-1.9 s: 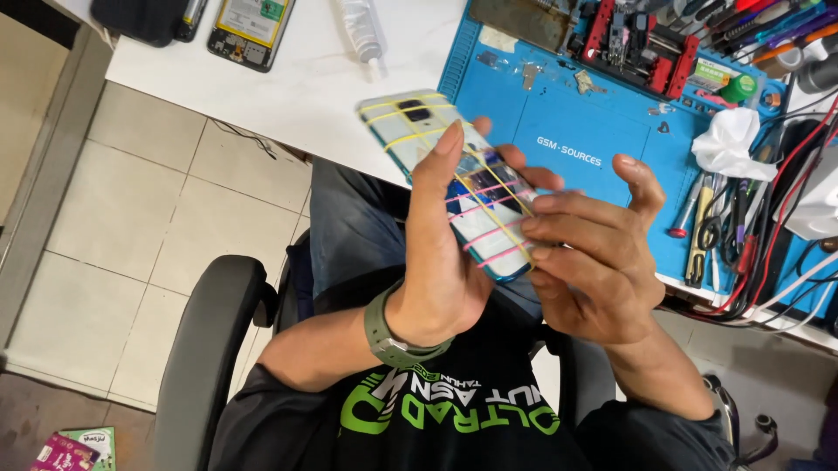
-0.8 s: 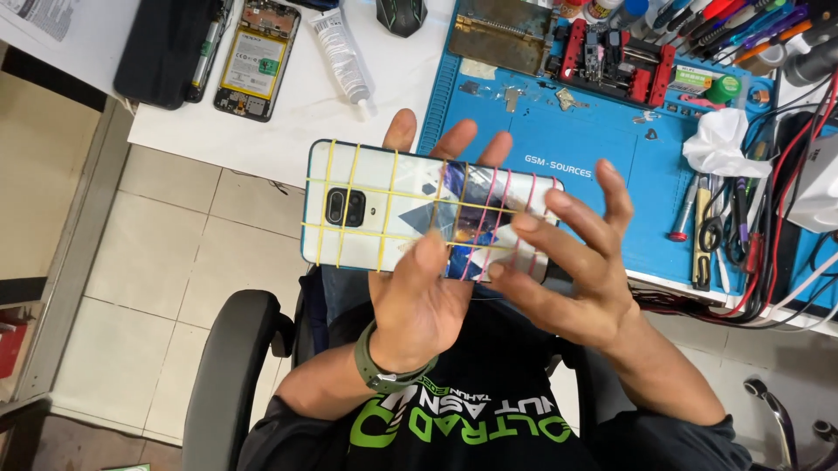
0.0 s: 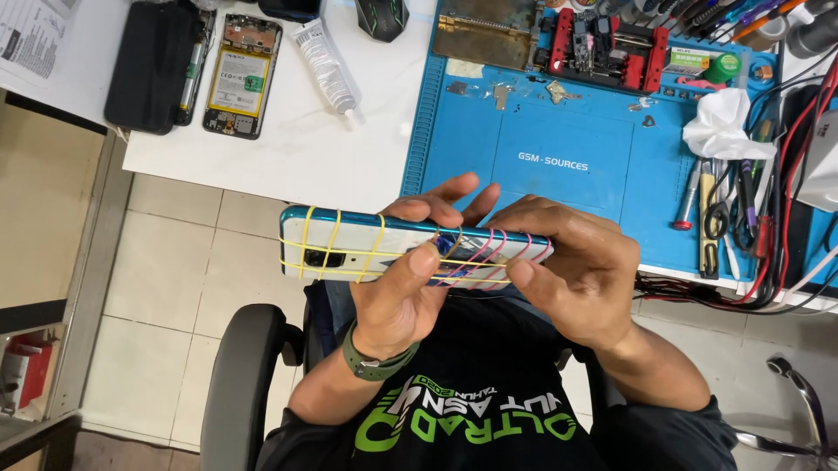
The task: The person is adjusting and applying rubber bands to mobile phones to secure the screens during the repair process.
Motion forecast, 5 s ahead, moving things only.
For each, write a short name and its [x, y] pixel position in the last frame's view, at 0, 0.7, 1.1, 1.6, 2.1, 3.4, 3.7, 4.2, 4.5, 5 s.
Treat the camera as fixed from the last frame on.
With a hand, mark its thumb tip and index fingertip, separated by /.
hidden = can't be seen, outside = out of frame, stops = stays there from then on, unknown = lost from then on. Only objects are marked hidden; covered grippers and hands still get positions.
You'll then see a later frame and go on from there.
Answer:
white patterned phone wrapped in rubber bands: [414, 249] [411, 199] [474, 169] [572, 123] [550, 158] [545, 193] [526, 195] [465, 209] [463, 210] [404, 256]
left hand: [430, 253]/[427, 216] [431, 184]/[451, 152] [493, 144]/[529, 107] [448, 248]/[444, 204] [429, 253]/[427, 213] [484, 289]/[462, 235] [469, 281]/[459, 226] [418, 273]/[389, 213] [416, 277]/[387, 215] [415, 263]/[419, 204]
right hand: [515, 260]/[499, 227] [530, 237]/[501, 233] [530, 241]/[505, 194] [555, 232]/[552, 174] [546, 234]/[522, 217] [557, 266]/[526, 230] [548, 270]/[528, 212] [504, 296]/[540, 225] [503, 298]/[550, 208] [472, 333]/[508, 238]

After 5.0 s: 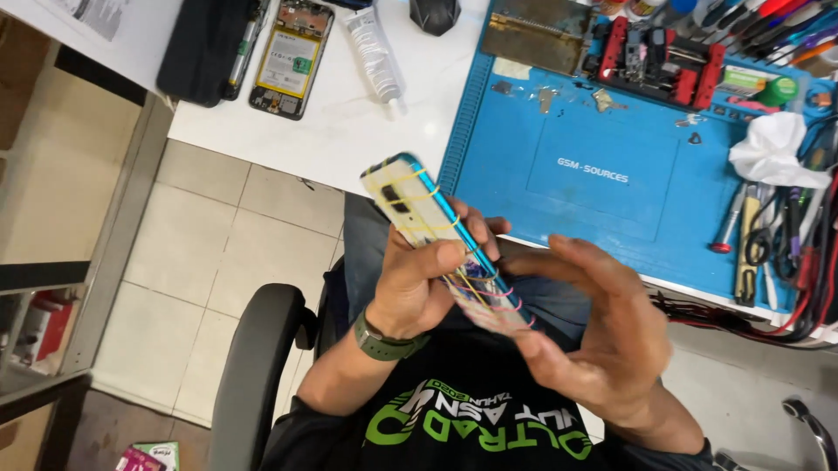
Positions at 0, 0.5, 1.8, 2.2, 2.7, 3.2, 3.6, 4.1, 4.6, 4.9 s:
white patterned phone wrapped in rubber bands: [448, 246] [438, 272] [429, 279] [414, 294] [406, 268] [449, 251] [451, 244] [454, 220] [479, 277] [479, 282]
left hand: [460, 254]/[467, 196] [459, 303]/[452, 271] [414, 307]/[422, 280] [422, 322]/[427, 291] [386, 312]/[397, 248] [495, 351]/[390, 170] [514, 334]/[404, 182] [442, 299]/[393, 146] [525, 275]/[522, 235] [518, 275]/[509, 238]
right hand: [512, 330]/[559, 237] [481, 300]/[497, 273] [481, 317]/[507, 265] [496, 305]/[500, 287] [524, 291]/[518, 267] [634, 355]/[629, 192] [525, 303]/[546, 265] [504, 296]/[506, 271] [517, 254]/[503, 193] [509, 242]/[495, 187]

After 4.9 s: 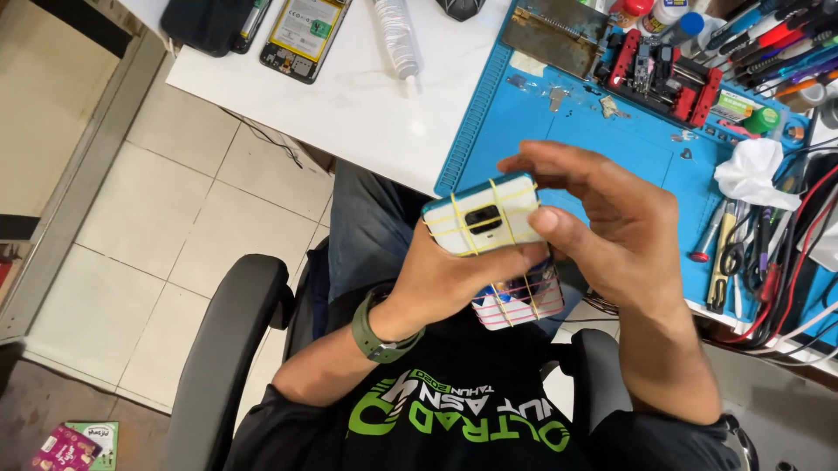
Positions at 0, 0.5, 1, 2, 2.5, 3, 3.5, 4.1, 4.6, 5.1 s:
white patterned phone wrapped in rubber bands: [498, 255] [457, 195] [434, 173] [495, 196] [454, 199] [365, 187] [307, 175] [340, 119] [193, 6] outside
black phone in a black case: [204, 22] [204, 22] [204, 22] [204, 22] [204, 22] [204, 22] [204, 22] [204, 22] [204, 22] outside
left hand: [536, 251]/[528, 217] [406, 213]/[371, 140] [377, 143]/[440, 134] [452, 140]/[547, 169] [407, 151]/[483, 162] [304, 139]/[413, 151] [240, 135]/[344, 132] [333, 149]/[290, 103] [232, 52]/[197, 9] [192, 1]/outside
right hand: [538, 214]/[525, 162] [476, 266]/[488, 230] [581, 214]/[571, 205] [586, 176]/[654, 98] [463, 203]/[548, 92] [456, 139]/[475, 85] [394, 168]/[387, 157] [354, 191]/[353, 145] [330, 221]/[311, 195] outside

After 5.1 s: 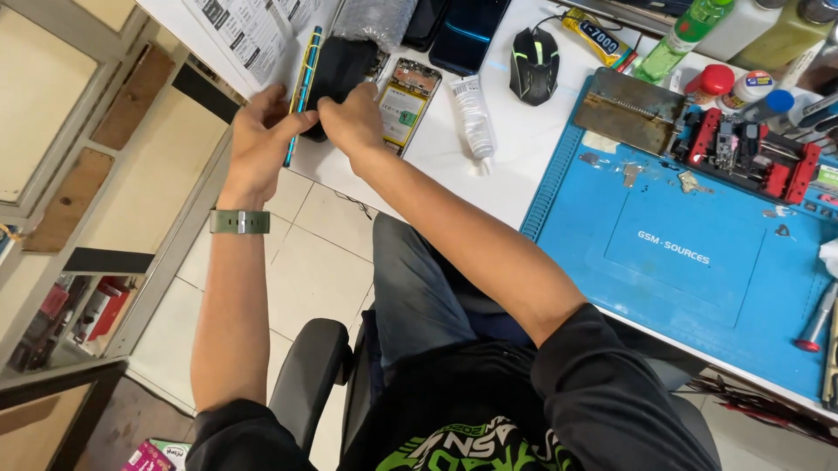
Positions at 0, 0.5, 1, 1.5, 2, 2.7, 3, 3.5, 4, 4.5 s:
white patterned phone wrapped in rubber bands: [302, 97] [278, 121] [353, 83] [346, 80] [328, 103] [340, 95] [343, 92] [345, 83] [345, 85] [335, 88]
black phone in a black case: [340, 76] [361, 97] [617, 227] [627, 257] [632, 259] [633, 267] [629, 266] [631, 266] [626, 265] [619, 263]
left hand: [315, 114]/[286, 85] [291, 141]/[273, 105] [361, 115]/[321, 65] [363, 106]/[321, 57] [332, 115]/[326, 105] [334, 98]/[319, 72] [356, 119]/[333, 80] [357, 111]/[318, 46] [359, 109]/[311, 36] [420, 137]/[415, 113]
right hand: [330, 104]/[352, 96] [371, 104]/[375, 102] [643, 251]/[645, 237] [655, 279]/[664, 265] [662, 282]/[674, 267] [663, 287]/[671, 272] [659, 286]/[667, 271] [661, 287]/[673, 273] [655, 284]/[666, 271] [652, 291]/[660, 272]

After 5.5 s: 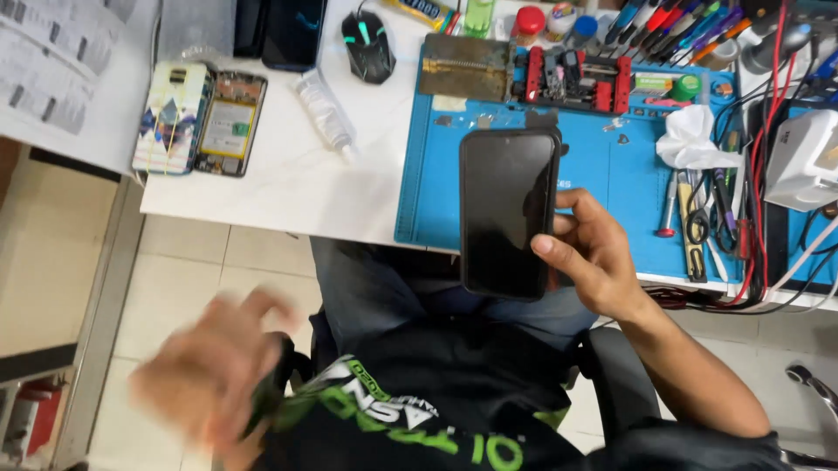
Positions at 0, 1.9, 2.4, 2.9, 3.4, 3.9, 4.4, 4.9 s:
black phone in a black case: [508, 212] [320, 166] [338, 167] stops
yellow T-7000 glue tube: [422, 9] [422, 9] [422, 9] [408, 7] [422, 8] [420, 1] [405, 0] [405, 0]
left hand: [278, 347]/[274, 326] [324, 147]/[288, 127] [375, 22]/outside outside [380, 14]/[373, 12] [381, 19]/[383, 10] outside outside

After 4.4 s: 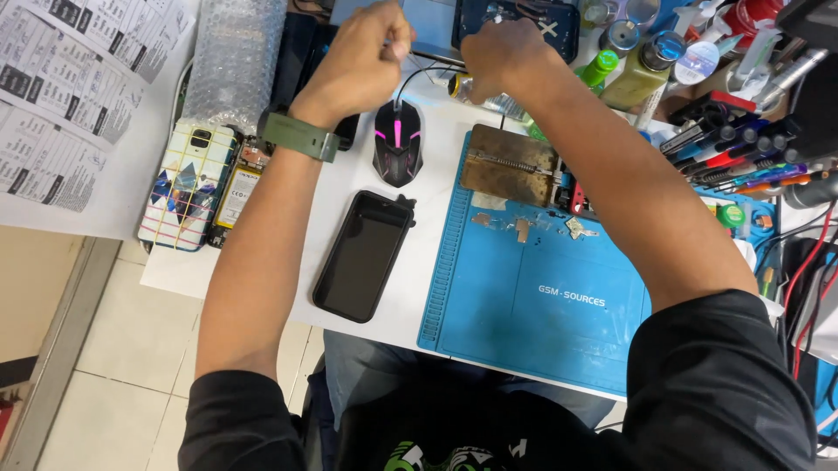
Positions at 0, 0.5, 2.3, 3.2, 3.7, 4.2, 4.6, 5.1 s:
brown rubber band: hidden [427, 151] [450, 208] stops
left hand: [377, 64]/[394, 60] [369, 107]/[377, 122] unknown
right hand: [474, 96]/[477, 65] [459, 128]/[490, 93] [479, 50]/[463, 7] [481, 76]/[482, 84] [473, 71]/[473, 87] [473, 66]/[486, 91] [496, 124]/[511, 138] [466, 66]/[480, 71]

